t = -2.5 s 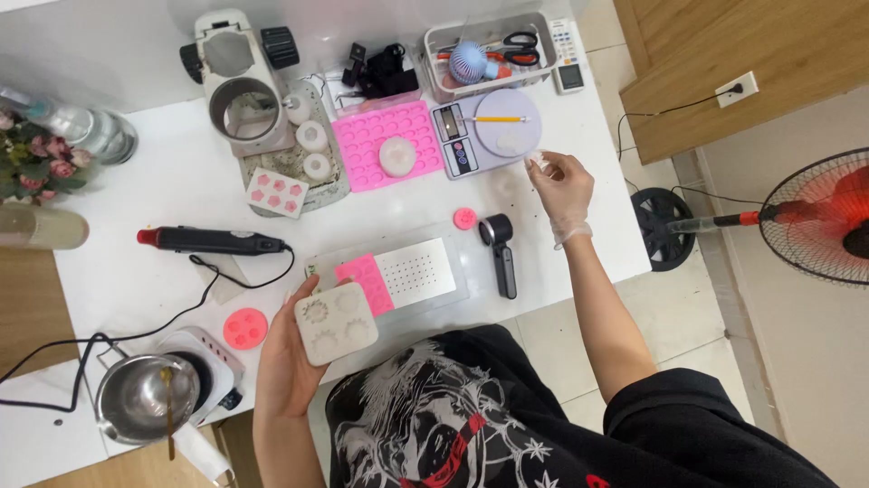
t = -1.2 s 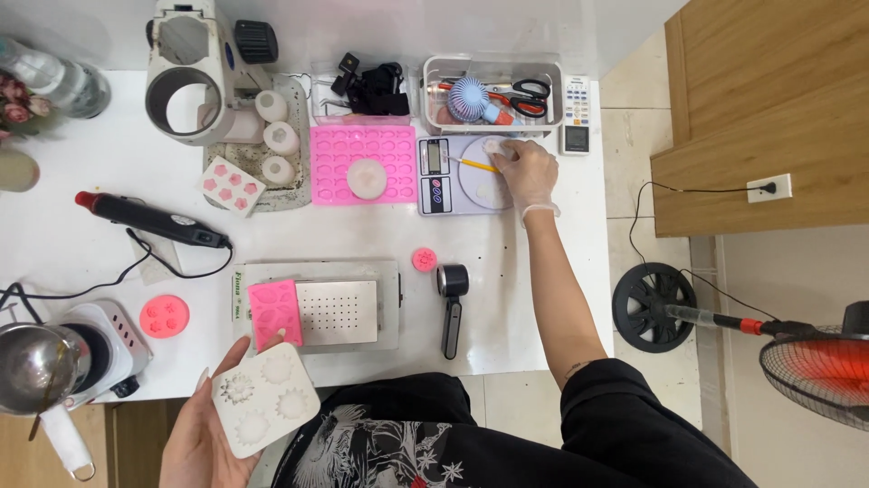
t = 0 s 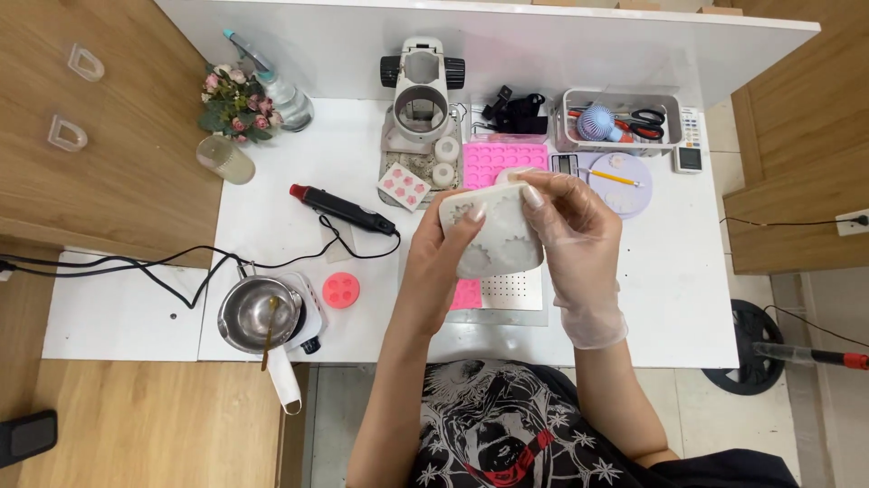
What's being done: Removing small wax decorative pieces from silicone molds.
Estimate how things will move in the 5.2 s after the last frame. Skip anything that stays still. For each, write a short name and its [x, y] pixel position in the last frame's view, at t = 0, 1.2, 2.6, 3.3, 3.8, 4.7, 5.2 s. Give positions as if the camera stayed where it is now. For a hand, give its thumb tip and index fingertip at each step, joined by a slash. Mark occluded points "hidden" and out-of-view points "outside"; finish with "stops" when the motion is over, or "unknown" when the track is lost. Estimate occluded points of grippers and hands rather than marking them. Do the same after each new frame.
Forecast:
white silicone flower mold: [492, 232] [518, 231] [531, 208] [526, 213] [525, 225] [521, 231] [521, 253]
pale wax flower: hidden [539, 212] [518, 192] [515, 196] [512, 214] [506, 211] [511, 231]
left hand: [468, 209]/[478, 196] [498, 188]/[510, 199] [490, 171]/[505, 193] [481, 169]/[513, 184] [494, 179]/[517, 182] [489, 180]/[512, 195] [501, 201]/[520, 216]
right hand: [528, 195]/[524, 181] [574, 193]/[556, 205] [550, 184]/[527, 183] [547, 188]/[523, 188] [544, 203]/[525, 199] [522, 219]/[534, 175] [522, 261]/[521, 209]

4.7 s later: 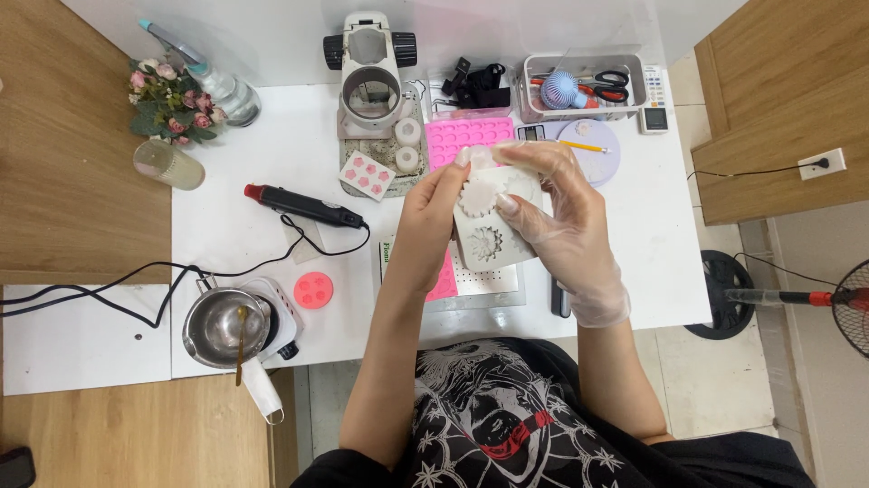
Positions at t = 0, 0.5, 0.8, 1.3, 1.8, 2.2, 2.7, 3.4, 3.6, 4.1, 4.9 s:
white silicone flower mold: [496, 217] [498, 239] [500, 243] [503, 241] [499, 225] [501, 225] [501, 230] [508, 266] [508, 267] [502, 267] [511, 225]
pale wax flower: [478, 197] [486, 216] [488, 220] [496, 205] [539, 190] [559, 181] [636, 165] [608, 124] [596, 123] stops
pale wax flower: hidden hidden hidden hidden [520, 203] [519, 200] [511, 205] [512, 243] [510, 243] [503, 243] [500, 202]
pale wax flower: hidden hidden hidden hidden [529, 238] [526, 236] [527, 235] [532, 269] [531, 268] [526, 268] [534, 213]
left hand: [457, 164]/[483, 178] [472, 185]/[493, 198] [476, 187]/[500, 199] [479, 184]/[498, 202] [462, 181]/[482, 192] [464, 181]/[483, 195] [467, 190]/[478, 204] [470, 233]/[480, 242] [467, 235]/[477, 247] [460, 239]/[470, 246] [460, 233]/[477, 239]
right hand: [496, 205]/[504, 156] [500, 250]/[493, 195] [491, 245]/[495, 201] [496, 221]/[502, 192] [570, 171]/[552, 192] [592, 167]/[566, 178] [655, 154]/[642, 160] [622, 112]/[620, 119] [623, 117]/[620, 118] [623, 120]/[619, 119] [564, 192]/[528, 194]

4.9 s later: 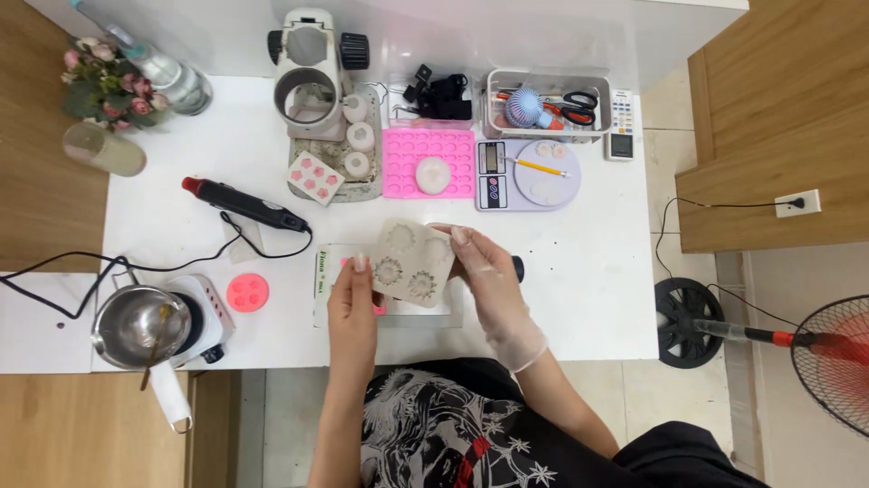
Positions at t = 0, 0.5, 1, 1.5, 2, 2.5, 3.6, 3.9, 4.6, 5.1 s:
white silicone flower mold: [411, 262] [364, 295] [308, 267] [325, 232] [320, 219] [309, 243] [348, 286] [311, 213] [316, 215] [342, 245]
pale wax flower: [401, 237] [338, 280] [282, 262] [301, 216] [307, 197] [292, 223] [333, 268] [297, 223] [311, 225] [316, 232]
pale wax flower: [436, 251] [381, 270] [309, 230] [338, 200] hidden hidden [373, 271] hidden hidden hidden
left hand: [357, 267]/[383, 271] [316, 265]/[344, 273] [264, 234]/[318, 230] [290, 222]/[321, 195] [295, 216]/[321, 211] [276, 224]/[301, 223] [319, 232]/[349, 239] [280, 216]/[312, 225] [289, 224]/[315, 233] [319, 208]/[353, 211]
right hand: [460, 234]/[430, 232] [370, 238]/[358, 243] [321, 248]/[322, 205] [361, 222]/[372, 177] [345, 237]/[317, 182] [317, 253]/[299, 206] [327, 301]/[322, 227] [317, 263]/[317, 209] [317, 251]/[320, 204] [323, 275]/[318, 240]

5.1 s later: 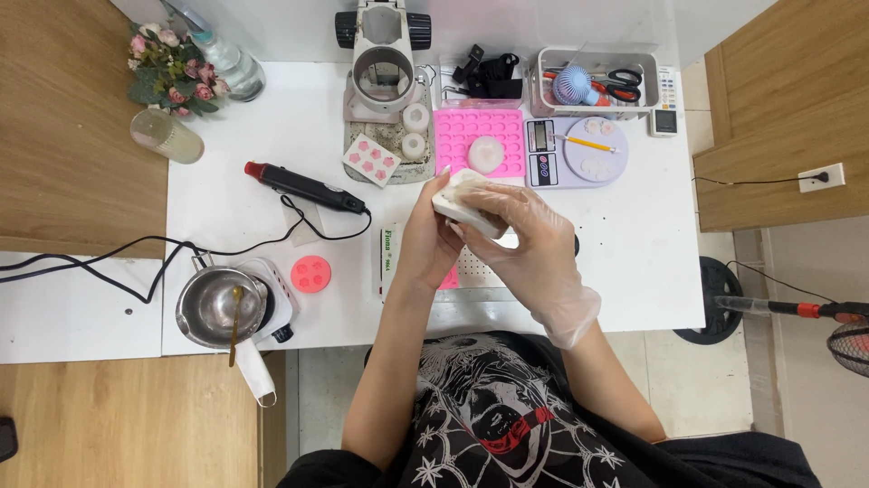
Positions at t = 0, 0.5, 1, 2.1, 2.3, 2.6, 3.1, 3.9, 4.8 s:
white silicone flower mold: [468, 203] [465, 180] [466, 191] [428, 163] [432, 164] [436, 167] [444, 169] [449, 197] [462, 219]
pale wax flower: [462, 186] [463, 194] [464, 202] [455, 191] [458, 192] [470, 193] [509, 166] [648, 163] [616, 140]
pale wax flower: hidden hidden hidden [416, 171] [422, 171] [428, 169] [424, 171] [428, 199] [446, 225]
left hand: [432, 171]/[464, 174] [455, 192]/[477, 204] [444, 187]/[471, 208] [420, 191]/[447, 212] [426, 195]/[448, 215] [434, 191]/[456, 194] [432, 188]/[447, 214] [437, 210]/[450, 232] [458, 230]/[465, 249]
right hand: [462, 230]/[468, 193] [482, 213]/[491, 172] [473, 219]/[486, 184] [456, 219]/[470, 167] [461, 214]/[474, 167] [477, 202]/[481, 169] [537, 159]/[508, 164] [659, 159]/[654, 158] [631, 139]/[628, 135]

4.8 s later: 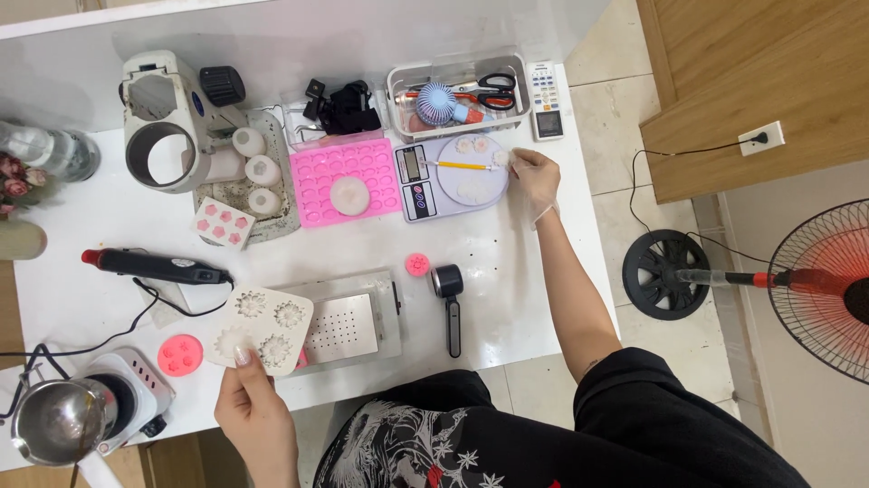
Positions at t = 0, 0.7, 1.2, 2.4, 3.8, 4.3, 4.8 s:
white silicone flower mold: [261, 329] [272, 331] [311, 332] [134, 405] [107, 366] [139, 365] [164, 357]
pale wax flower: [235, 344] [245, 343] [279, 337] [121, 384] [103, 375] [139, 379] [161, 374]
left hand: [244, 351]/[275, 358] [253, 352]/[278, 343] [280, 356]/[305, 335] [98, 372]/[144, 365] [82, 339]/[141, 351] [124, 365]/[166, 369] [149, 343]/[202, 335]
right hand: [516, 157]/[513, 152] [536, 149]/[533, 148] [383, 297]/[350, 299] [141, 416]/[80, 395] [97, 430]/[56, 384] [124, 414]/[103, 368] [116, 422]/[92, 376]

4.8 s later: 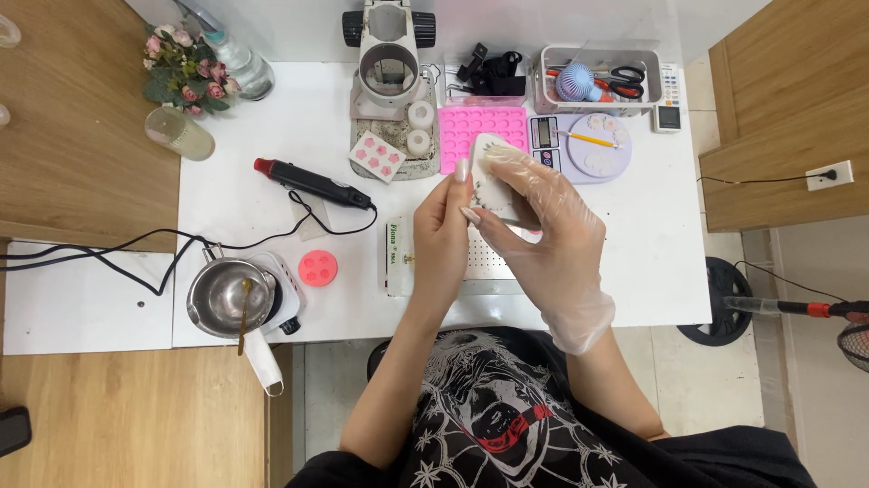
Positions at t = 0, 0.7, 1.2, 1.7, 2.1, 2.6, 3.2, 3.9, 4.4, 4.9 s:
white silicone flower mold: [500, 179] [476, 178] [477, 180] [447, 203] [498, 197] [520, 209] [518, 208] [508, 207] [501, 211] [494, 214]
pale wax flower: [490, 194] [503, 196] [527, 179] [620, 182] [663, 203] [653, 157] [611, 123] [588, 123] [587, 125] [603, 119]
left hand: [460, 178]/[487, 186] [452, 197]/[467, 212] [435, 196]/[445, 228] [417, 216]/[437, 226] [464, 213]/[473, 237] [502, 221]/[509, 240] [503, 217]/[504, 225] [494, 215]/[497, 228] [485, 220]/[491, 237] [468, 234]/[480, 240]
right hand: [475, 214]/[498, 161] [495, 209]/[508, 172] [556, 169]/[537, 151] [636, 185]/[623, 179] [674, 197]/[672, 194] [660, 155]/[661, 153] [617, 122]/[619, 116] [589, 133]/[594, 116] [589, 137]/[592, 119] [602, 127]/[604, 108]

